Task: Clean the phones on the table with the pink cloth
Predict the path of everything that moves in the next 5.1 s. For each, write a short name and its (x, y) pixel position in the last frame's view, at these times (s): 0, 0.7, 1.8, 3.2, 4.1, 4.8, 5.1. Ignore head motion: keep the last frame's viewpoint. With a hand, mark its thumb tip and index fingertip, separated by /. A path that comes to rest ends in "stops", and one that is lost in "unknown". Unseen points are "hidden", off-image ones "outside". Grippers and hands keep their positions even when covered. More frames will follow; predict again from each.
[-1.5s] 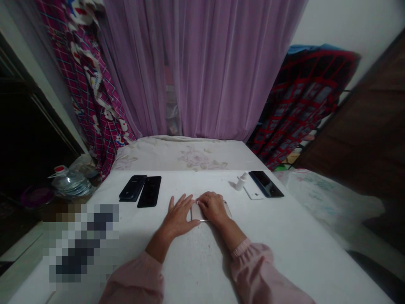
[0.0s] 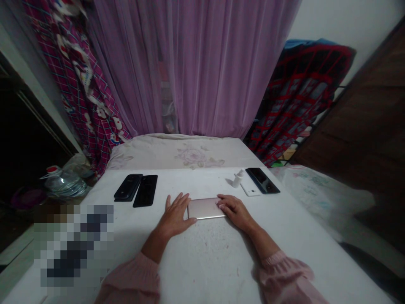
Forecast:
rose-gold smartphone: (208, 209) (207, 208) (205, 209) (207, 209) (209, 215) (208, 217) (207, 213)
small pink cloth: (219, 203) (214, 198) (211, 207) (217, 198) (206, 201) (198, 203) (215, 202)
right hand: (221, 205)/(217, 206) (216, 197)/(212, 197) (212, 209)/(208, 208) (219, 197)/(216, 198) (208, 202)/(205, 202) (201, 203)/(197, 202) (216, 202)/(212, 202)

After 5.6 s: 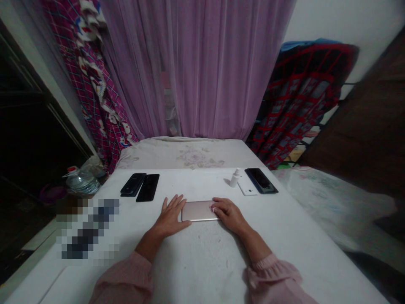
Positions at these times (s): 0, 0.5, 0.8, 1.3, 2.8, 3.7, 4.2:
small pink cloth: (214, 208) (211, 200) (217, 211) (213, 201) (194, 202) (219, 200) (220, 208)
right hand: (215, 208)/(210, 209) (212, 200)/(208, 199) (219, 212)/(214, 212) (214, 200)/(211, 201) (195, 202)/(191, 201) (219, 199)/(216, 199) (222, 208)/(219, 208)

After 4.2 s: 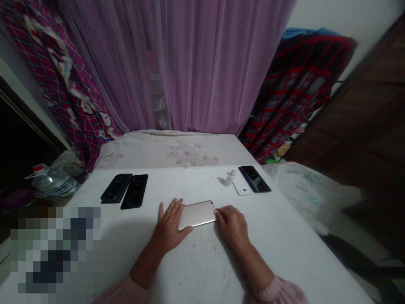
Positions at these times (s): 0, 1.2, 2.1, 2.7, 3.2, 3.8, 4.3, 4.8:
rose-gold smartphone: (197, 215) (196, 210) (191, 208) (192, 208) (191, 209) (190, 209) stops
small pink cloth: (216, 212) (203, 193) (209, 212) (210, 212) (206, 198) (202, 194) (202, 205) (188, 200)
left hand: (188, 226)/(187, 207) (187, 215)/(189, 195) (193, 217)/(186, 198) (193, 215)/(187, 197) (188, 216)/(182, 197) (181, 218)/(180, 200) (181, 219)/(181, 200) (177, 219)/(176, 201)
right hand: (218, 212)/(214, 211) (204, 192)/(200, 192) (212, 211)/(208, 211) (212, 213)/(207, 212) (207, 198)/(204, 198) (203, 195)/(200, 195) (204, 205)/(200, 204) (190, 200)/(187, 201)

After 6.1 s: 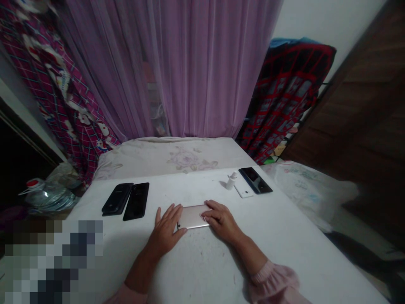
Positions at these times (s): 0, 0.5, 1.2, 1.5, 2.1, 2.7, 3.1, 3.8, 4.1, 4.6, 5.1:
small pink cloth: (204, 216) (204, 208) (194, 205) (194, 205) (185, 210) (181, 211) (180, 207) (183, 209) (183, 207) (191, 208) (198, 208)
right hand: (206, 217)/(201, 215) (204, 207)/(199, 208) (196, 204)/(193, 205) (195, 206)/(191, 206) (187, 211)/(184, 212) (183, 214)/(177, 213) (180, 206)/(179, 206) (184, 208)/(179, 209) (184, 208)/(180, 209) (189, 208)/(186, 210) (199, 208)/(195, 208)

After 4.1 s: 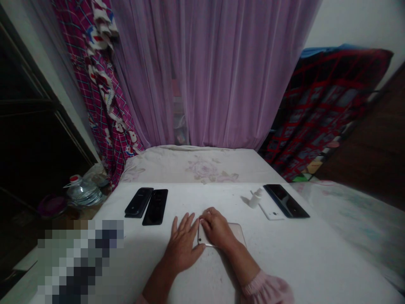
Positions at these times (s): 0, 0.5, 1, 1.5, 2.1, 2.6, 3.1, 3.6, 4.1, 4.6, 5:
small pink cloth: (201, 220) (209, 221) (217, 223) (225, 225) (221, 226) (220, 228) (226, 226) (230, 234) (226, 223) (235, 236) (229, 223)
left hand: (200, 244)/(200, 220) (205, 248)/(200, 219) (204, 248)/(201, 221) (207, 251)/(203, 221) (209, 254)/(209, 224) (210, 252)/(208, 224) stops
right hand: (202, 220)/(198, 221) (208, 221)/(203, 223) (219, 223)/(213, 223) (227, 225)/(222, 224) (223, 226)/(217, 224) (223, 229)/(217, 226) (227, 227)/(221, 224) (232, 235)/(227, 235) (229, 223)/(224, 221) (236, 236)/(233, 241) (230, 222)/(226, 224)

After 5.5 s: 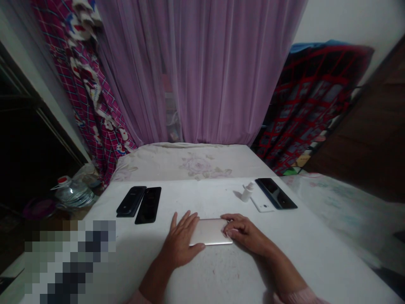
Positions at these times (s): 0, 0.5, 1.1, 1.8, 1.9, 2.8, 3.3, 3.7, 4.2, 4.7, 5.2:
small pink cloth: (226, 230) (222, 223) (220, 221) (226, 229) (222, 224) (223, 227) (219, 220) (222, 230) (215, 216) (216, 224) (212, 217)
left hand: (201, 244)/(200, 218) (202, 244)/(201, 219) (202, 244)/(200, 218) (202, 245)/(200, 219) (202, 245)/(200, 219) (202, 245)/(200, 219) (195, 245)/(195, 219) (193, 244)/(194, 220) (195, 242)/(195, 218) stops
right hand: (226, 230)/(225, 235) (223, 223)/(221, 226) (222, 220)/(219, 224) (225, 228)/(224, 234) (223, 223)/(221, 228) (223, 225)/(222, 230) (220, 219)/(217, 221) (221, 230)/(221, 236) (217, 215)/(214, 218) (216, 225)/(214, 228) (213, 218)/(210, 220)

